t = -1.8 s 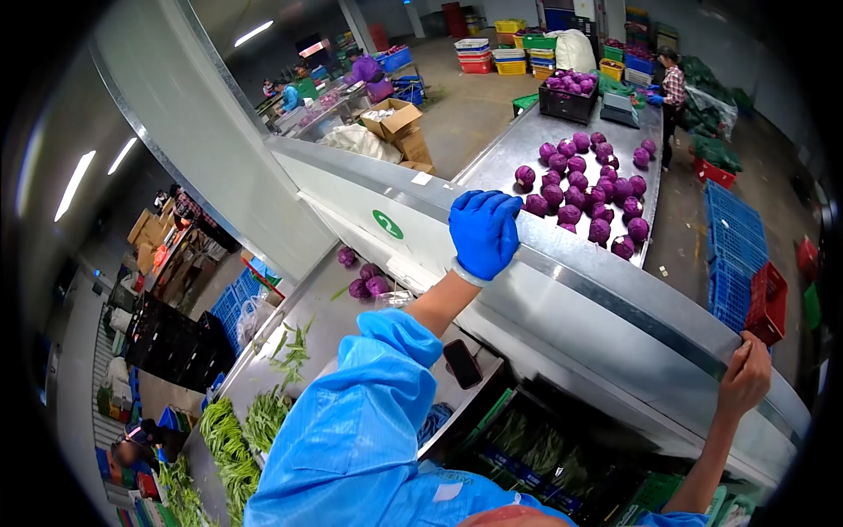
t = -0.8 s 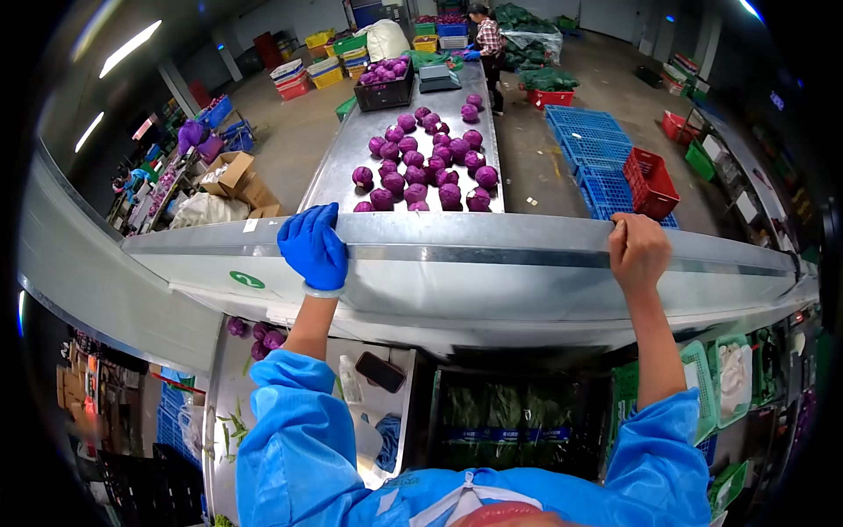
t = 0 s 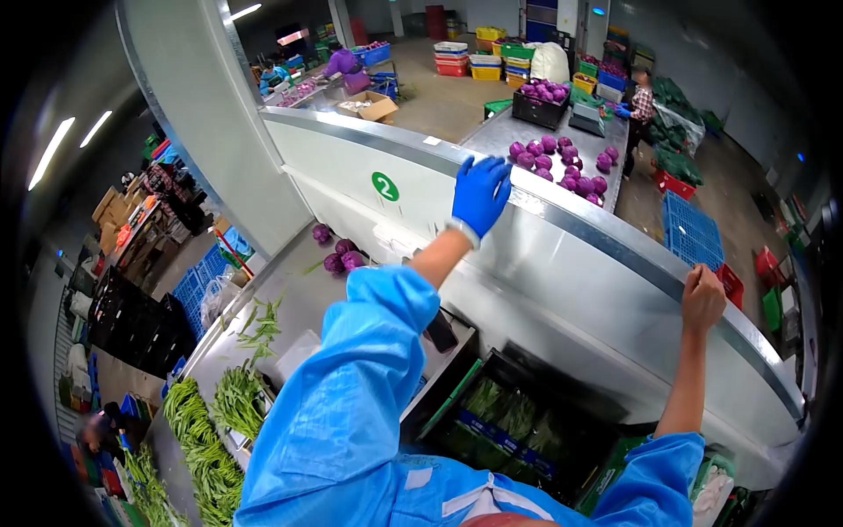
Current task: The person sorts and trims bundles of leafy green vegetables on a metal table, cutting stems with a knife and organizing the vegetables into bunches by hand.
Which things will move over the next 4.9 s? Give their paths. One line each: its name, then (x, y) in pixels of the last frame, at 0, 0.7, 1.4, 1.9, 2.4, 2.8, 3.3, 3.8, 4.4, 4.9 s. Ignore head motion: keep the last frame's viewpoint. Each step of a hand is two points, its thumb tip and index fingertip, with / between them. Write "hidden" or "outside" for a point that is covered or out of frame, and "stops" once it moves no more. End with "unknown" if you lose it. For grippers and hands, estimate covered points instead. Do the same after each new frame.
left hand: (506, 181)/(509, 167) (338, 503)/(338, 505) outside outside outside outside outside outside outside outside
right hand: (701, 268)/(700, 272) (700, 268)/(701, 279) (609, 342)/(618, 325) outside unknown

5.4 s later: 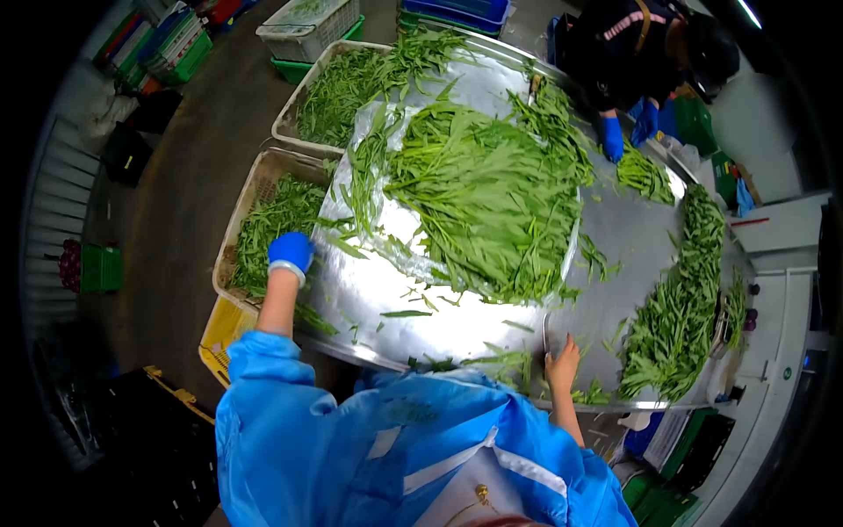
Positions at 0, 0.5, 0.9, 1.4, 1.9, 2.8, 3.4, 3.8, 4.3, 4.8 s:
bunch of water spinach: hidden (447, 219) (450, 204) (446, 207) (440, 214) (436, 217) (415, 259) (406, 265) (418, 244) (410, 273)
left hand: (313, 245)/(304, 247) (400, 179)/(416, 174) (406, 188)/(422, 181) (402, 187)/(418, 180) (400, 195)/(414, 189) (396, 204)/(401, 191) (362, 238)/(377, 221) (355, 243)/(364, 214) (396, 224)/(397, 201) (371, 260)/(368, 208)
right hand: (551, 356)/(570, 337) (431, 190)/(423, 166) (428, 211)/(423, 189) (418, 203)/(420, 185) (420, 196)/(420, 188) (439, 164)/(437, 162) (438, 206)/(432, 201) (436, 177)/(434, 168) (436, 225)/(434, 208) (509, 259)/(508, 249)

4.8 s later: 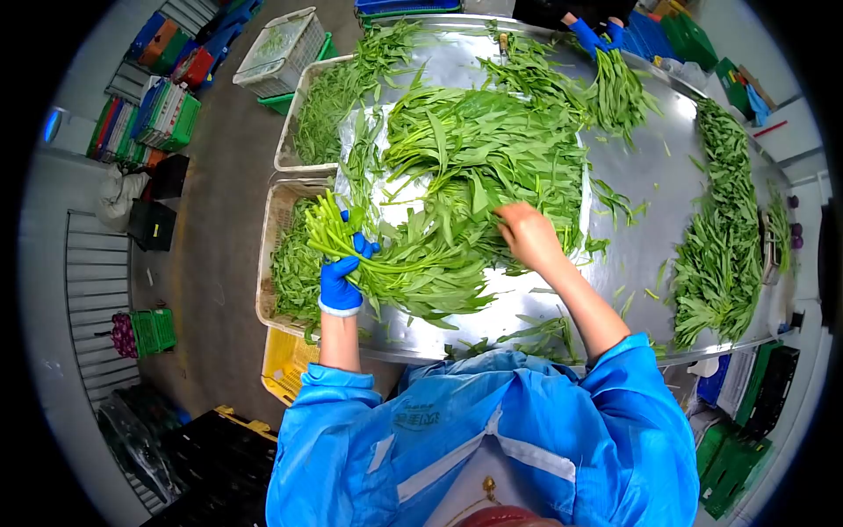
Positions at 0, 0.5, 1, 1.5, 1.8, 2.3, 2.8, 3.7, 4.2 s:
curved knife with yellowish handle: hidden hidden hidden (582, 318) (582, 318) (582, 318) (579, 301) (597, 338) (598, 328)
bunch of water spinach: (399, 263) (407, 307) (406, 297) (469, 290) (496, 283) (476, 323) (527, 302) (554, 305) (558, 308)
left hand: (356, 261)/(347, 214) (360, 308)/(343, 258) (367, 286)/(359, 251) (472, 307)/(471, 263) (500, 289)/(484, 247) (467, 276)/(461, 240) (517, 323)/(517, 314) (548, 338)/(544, 335) (558, 331)/(553, 333)
right hand: (503, 225)/(499, 215) (433, 201)/(432, 198) (440, 257)/(431, 247) (480, 346)/(476, 274) (482, 322)/(491, 277) (544, 329)/(561, 286) (591, 325)/(594, 322) (594, 378)/(597, 374) (594, 363)/(604, 352)

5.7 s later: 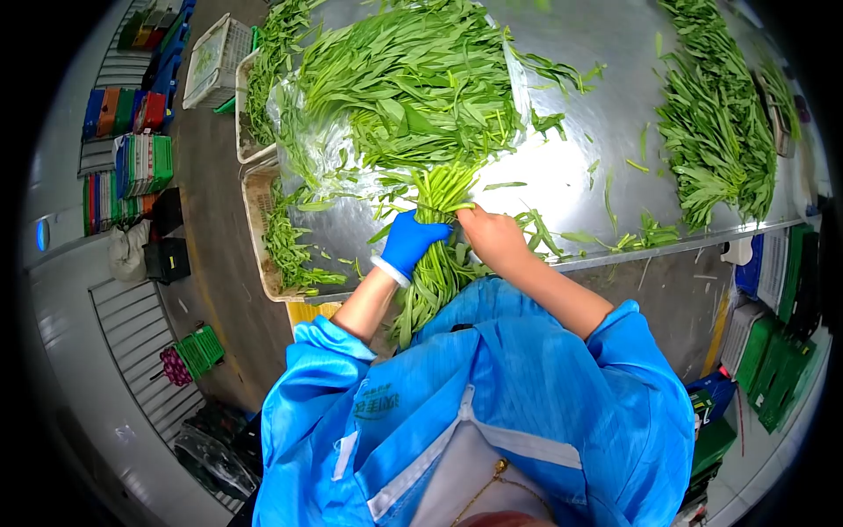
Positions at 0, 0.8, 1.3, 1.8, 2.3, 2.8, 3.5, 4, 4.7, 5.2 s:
curved knife with yellowish handle: (464, 211) (576, 216) (576, 216) (576, 216) (576, 216) (576, 216) hidden hidden hidden hidden
bunch of water spinach: (436, 244) (481, 244) (467, 257) (473, 263) (433, 254) (484, 264) (490, 226) (497, 226) (467, 245) (464, 255)
left hand: (448, 229)/(447, 222) (462, 227)/(450, 186) (421, 201)/(415, 178) (422, 225)/(422, 197) (397, 236)/(388, 206) (409, 241)/(396, 207) (412, 210)/(414, 199) (379, 203)/(388, 198) (356, 215)/(360, 205) (415, 241)/(420, 214)
right hand: (476, 226)/(471, 219) (536, 143)/(494, 108) (490, 312)/(471, 252) (512, 328)/(495, 242) (569, 257)/(567, 155) (519, 243)/(499, 231) (531, 234)/(522, 191) (544, 255)/(534, 199) (519, 285)/(508, 221) (524, 288)/(506, 228)

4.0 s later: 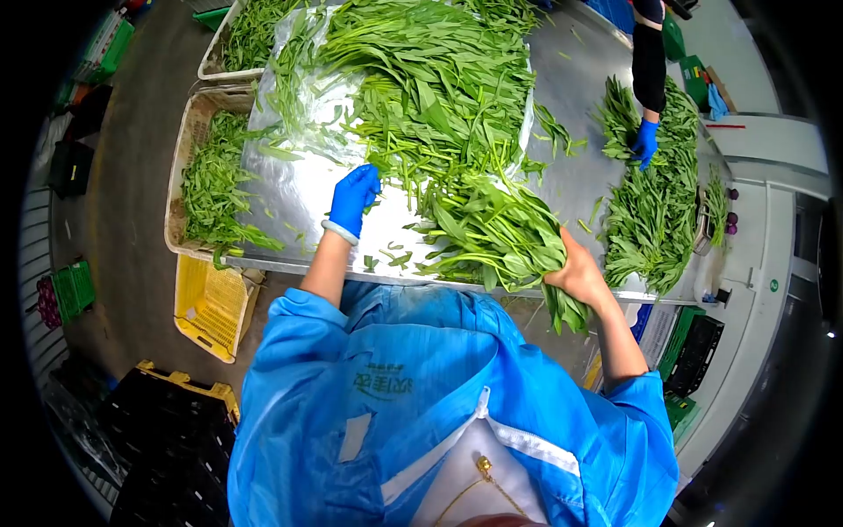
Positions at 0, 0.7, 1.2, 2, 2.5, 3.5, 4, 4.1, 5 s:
bunch of water spinach: (507, 240) (493, 248) (485, 257) (500, 264) (507, 265) (513, 257) (504, 247) (503, 248) (487, 238)
left hand: (374, 176)/(380, 175) (373, 179)/(379, 170) (441, 229)/(454, 204) (371, 183)/(377, 165) (389, 179)/(394, 175) (371, 154)/(392, 154) (364, 155)/(367, 149) (379, 162)/(380, 158) (429, 210)/(429, 180)
right hand: (546, 275)/(548, 228) (535, 294)/(540, 239) (526, 298)/(529, 244) (552, 306)/(536, 261) (561, 308)/(549, 264) (542, 302)/(546, 262) (529, 295)/(532, 257) (527, 294)/(532, 256) (511, 290)/(513, 253)

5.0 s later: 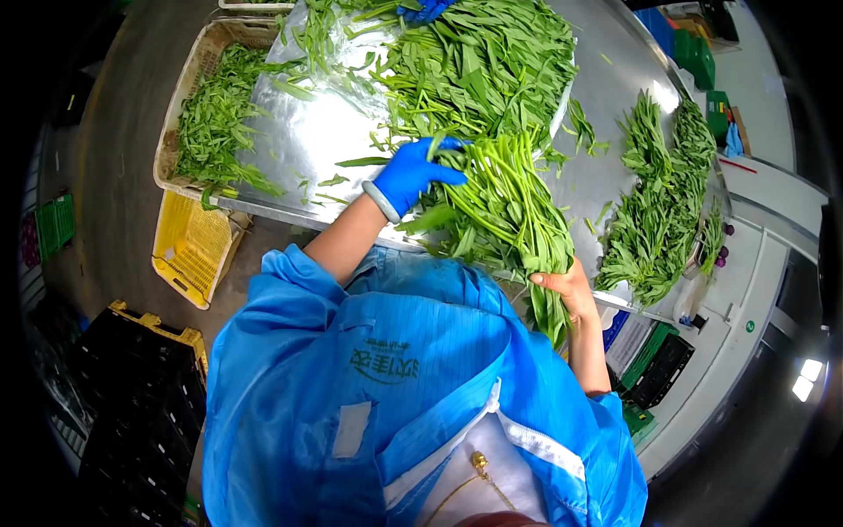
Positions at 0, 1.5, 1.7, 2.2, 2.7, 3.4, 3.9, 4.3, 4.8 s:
bunch of water spinach: (516, 221) (524, 241) (520, 237) (518, 247) (520, 242) (526, 237) (518, 247) (507, 250) (495, 263)
left hand: (462, 180)/(466, 148) (464, 202)/(475, 182) (408, 139)/(412, 122) (461, 207)/(483, 199) (402, 147)/(403, 119) (444, 177)/(454, 164) (478, 184)/(481, 172) (478, 199)/(491, 177) (458, 189)/(473, 158)
right hand: (532, 279)/(537, 241) (541, 300)/(546, 258) (532, 309)/(544, 260) (522, 299)/(527, 257) (524, 305)/(530, 262) (538, 295)/(554, 254) (538, 301)/(558, 258) (547, 310)/(549, 265) (547, 304)/(532, 271)

